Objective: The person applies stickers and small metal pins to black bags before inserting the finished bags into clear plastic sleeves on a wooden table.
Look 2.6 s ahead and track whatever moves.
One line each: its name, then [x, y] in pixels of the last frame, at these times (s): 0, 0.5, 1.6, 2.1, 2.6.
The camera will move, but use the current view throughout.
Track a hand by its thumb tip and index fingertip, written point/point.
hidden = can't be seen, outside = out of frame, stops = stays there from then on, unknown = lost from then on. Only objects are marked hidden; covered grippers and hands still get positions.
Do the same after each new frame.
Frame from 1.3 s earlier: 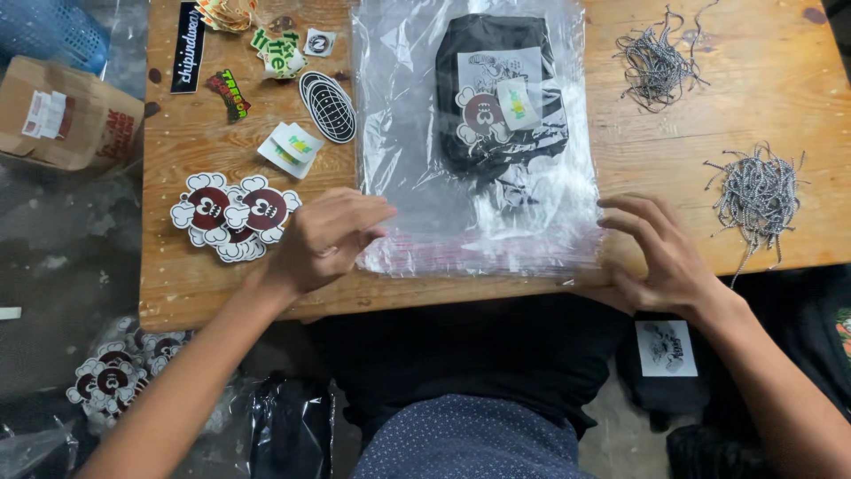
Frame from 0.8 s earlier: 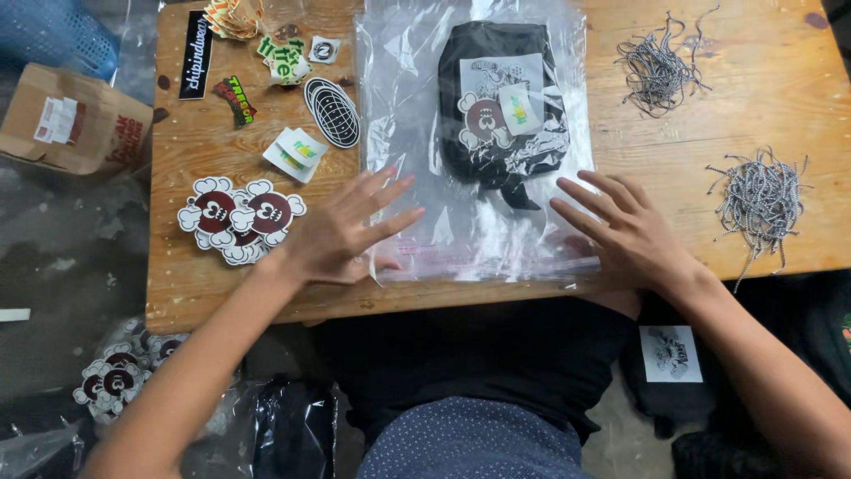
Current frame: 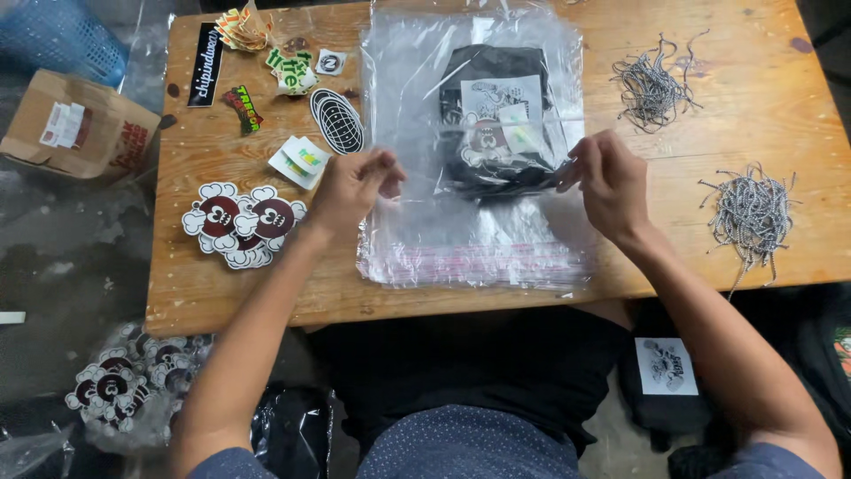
left hand: [400, 158]/[406, 181] [394, 142]/[380, 168] [479, 192]/[460, 122] [477, 208]/[442, 127] [471, 199]/[441, 127]
right hand: [586, 138]/[571, 158] [556, 123]/[569, 143] [496, 173]/[503, 123] [498, 171]/[512, 115] [493, 167]/[507, 115]

